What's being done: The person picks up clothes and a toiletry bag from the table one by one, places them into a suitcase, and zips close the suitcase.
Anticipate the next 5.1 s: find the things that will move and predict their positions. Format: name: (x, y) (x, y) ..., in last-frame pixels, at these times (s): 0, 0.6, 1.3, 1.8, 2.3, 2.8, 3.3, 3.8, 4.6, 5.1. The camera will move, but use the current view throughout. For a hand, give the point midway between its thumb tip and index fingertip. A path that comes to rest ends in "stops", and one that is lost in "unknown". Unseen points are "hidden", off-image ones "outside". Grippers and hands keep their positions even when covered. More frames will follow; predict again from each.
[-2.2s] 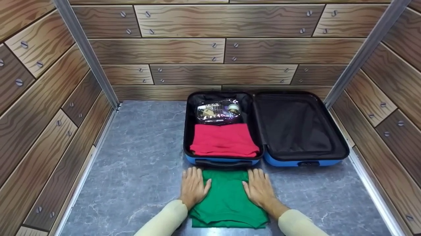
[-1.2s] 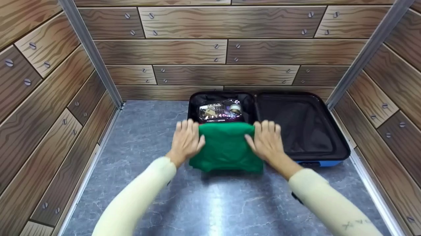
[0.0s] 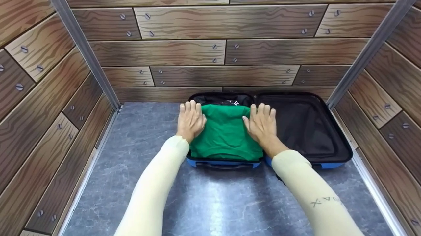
folded green shirt: (226, 132) (223, 141) (223, 140) (222, 139) (223, 141) (226, 143) (225, 144) (224, 140) (223, 148) (223, 148)
left hand: (206, 114) (207, 118) (220, 146) (220, 143) (223, 150) (222, 148) (221, 154) (220, 157) (194, 142) (194, 148)
right hand: (254, 115) (246, 120) (237, 146) (237, 144) (242, 158) (246, 158) (241, 155) (242, 162) (276, 144) (281, 156)

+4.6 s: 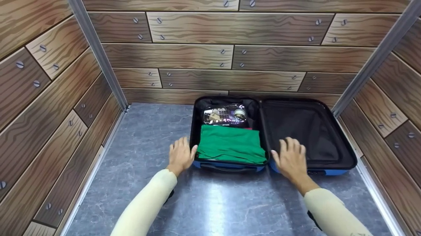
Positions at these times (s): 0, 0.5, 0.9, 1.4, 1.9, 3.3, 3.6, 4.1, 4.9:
blue hard-shell suitcase: (269, 134) (269, 135) (268, 135) (269, 136) (268, 147) (266, 154) (266, 154) (267, 153) (267, 149)
left hand: (199, 144) (199, 149) (198, 149) (198, 150) (194, 160) (189, 157) stops
right hand: (280, 149) (285, 161) (285, 161) (285, 163) (285, 176) (362, 184) (361, 183) (365, 179) (376, 156)

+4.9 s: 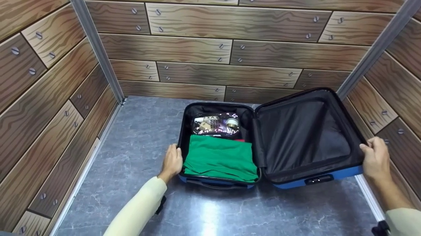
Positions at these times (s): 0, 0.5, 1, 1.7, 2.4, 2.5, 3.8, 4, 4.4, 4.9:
blue hard-shell suitcase: (263, 143) (261, 140) (253, 137) (241, 134) (231, 132) (231, 132) (219, 137) stops
left hand: (187, 149) (187, 153) (185, 155) (185, 157) (185, 153) (185, 154) (193, 134) (210, 142) (233, 156) (232, 153)
right hand: (367, 150) (357, 135) (331, 127) (287, 120) (264, 124) (262, 125) (264, 151) (273, 152) (267, 165) (268, 167)

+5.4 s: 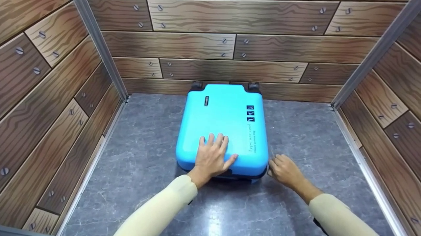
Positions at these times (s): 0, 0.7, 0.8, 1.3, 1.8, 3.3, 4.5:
blue hard-shell suitcase: (223, 133) (223, 132) (223, 132) (223, 131) (224, 131) (227, 131) (232, 139)
left hand: (237, 149) (238, 148) (237, 147) (230, 145) (193, 140) (199, 137) (209, 162)
right hand: (274, 167) (275, 174) (274, 175) (270, 181) (269, 180) (253, 186) (275, 186)

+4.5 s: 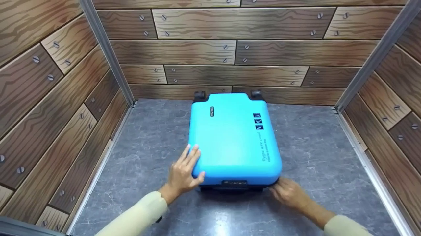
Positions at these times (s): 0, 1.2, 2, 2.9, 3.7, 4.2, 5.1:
blue hard-shell suitcase: (233, 141) (229, 139) (230, 139) (230, 139) (229, 139) (229, 139) (215, 137)
left hand: (210, 163) (237, 173) (237, 171) (237, 170) (212, 135) (198, 117) (180, 128)
right hand: (276, 188) (278, 171) (259, 186) (230, 200) (229, 202) (230, 203) (246, 194)

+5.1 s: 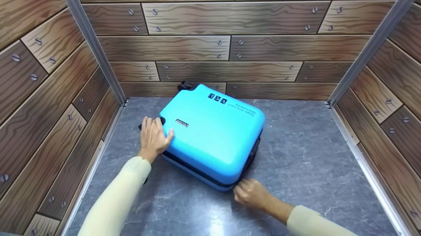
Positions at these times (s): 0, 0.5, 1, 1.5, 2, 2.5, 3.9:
blue hard-shell suitcase: (210, 135) (224, 132) (229, 130) (237, 126) stops
left hand: (175, 127) (188, 140) (194, 145) (205, 144) (206, 140) (206, 138) (205, 142)
right hand: (243, 192) (271, 182) (277, 178) (287, 172) (283, 173) (277, 174) (243, 173)

